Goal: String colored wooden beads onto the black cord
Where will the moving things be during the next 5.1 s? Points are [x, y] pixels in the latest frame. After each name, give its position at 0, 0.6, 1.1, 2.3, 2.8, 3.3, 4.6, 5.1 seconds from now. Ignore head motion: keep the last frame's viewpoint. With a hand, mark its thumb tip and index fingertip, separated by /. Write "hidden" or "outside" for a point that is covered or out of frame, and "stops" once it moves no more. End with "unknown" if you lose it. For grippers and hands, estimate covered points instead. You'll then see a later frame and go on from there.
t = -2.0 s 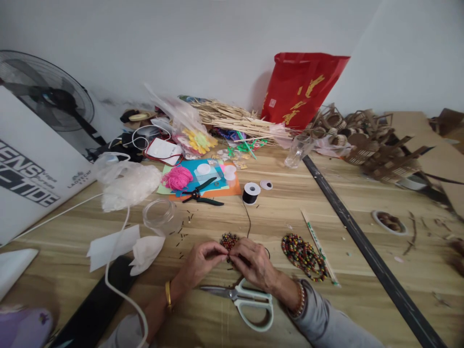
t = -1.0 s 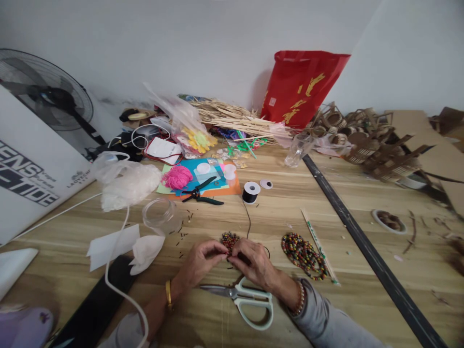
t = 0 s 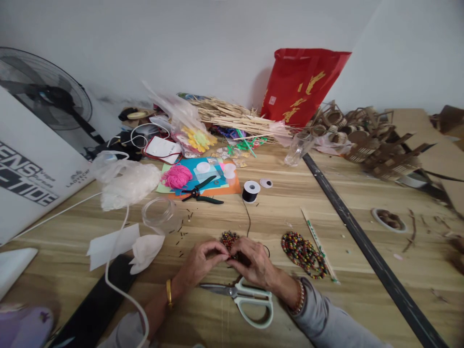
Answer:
small wooden bead: hidden hidden hidden hidden hidden [222, 253] [227, 247] [230, 245]
left hand: [227, 256]/[226, 260] [230, 257]/[228, 263] [229, 256]/[227, 261] [223, 249]/[223, 254] [219, 255]/[222, 259] [218, 254]/[221, 257] [226, 249]/[226, 249] [230, 246]/[229, 247]
right hand: [229, 262]/[230, 258] [229, 263]/[228, 259] [231, 263]/[232, 262] [233, 253]/[231, 257] [234, 253]/[231, 256] [235, 252]/[232, 255] [237, 251]/[234, 253] [238, 248]/[235, 251]

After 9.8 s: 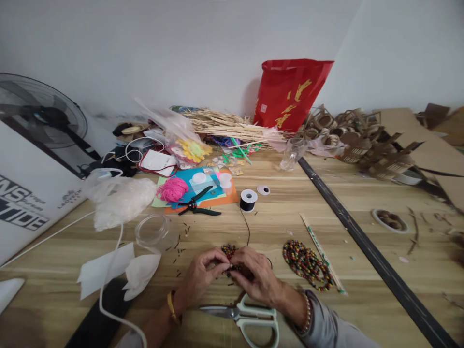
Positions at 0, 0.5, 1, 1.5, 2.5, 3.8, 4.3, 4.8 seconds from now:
small dark wooden bead: hidden hidden hidden hidden [217, 261] [227, 263] stops
left hand: [229, 265]/[227, 269] [229, 266]/[227, 271] [229, 264]/[227, 269] [222, 255]/[222, 260] [212, 262]/[216, 268] [228, 267]/[226, 266] stops

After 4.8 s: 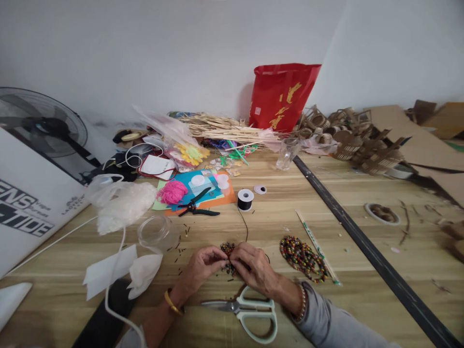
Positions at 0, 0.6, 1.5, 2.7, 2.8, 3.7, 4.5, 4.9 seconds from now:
right hand: [233, 261]/[230, 265] [233, 261]/[230, 265] [232, 261]/[230, 265] [231, 264]/[228, 266] [230, 265]/[229, 266] [229, 268]/[230, 268] [231, 273]/[231, 268] [231, 267]/[230, 269]

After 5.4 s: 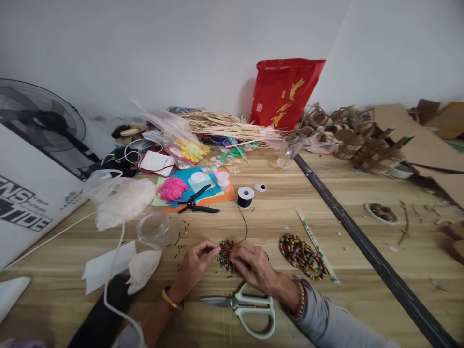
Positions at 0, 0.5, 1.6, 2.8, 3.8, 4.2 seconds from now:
small wooden bead: hidden [218, 253] [224, 254] [226, 256] stops
left hand: [219, 249]/[218, 257] [217, 254]/[218, 258] [223, 256]/[224, 257] [225, 260]/[224, 260] stops

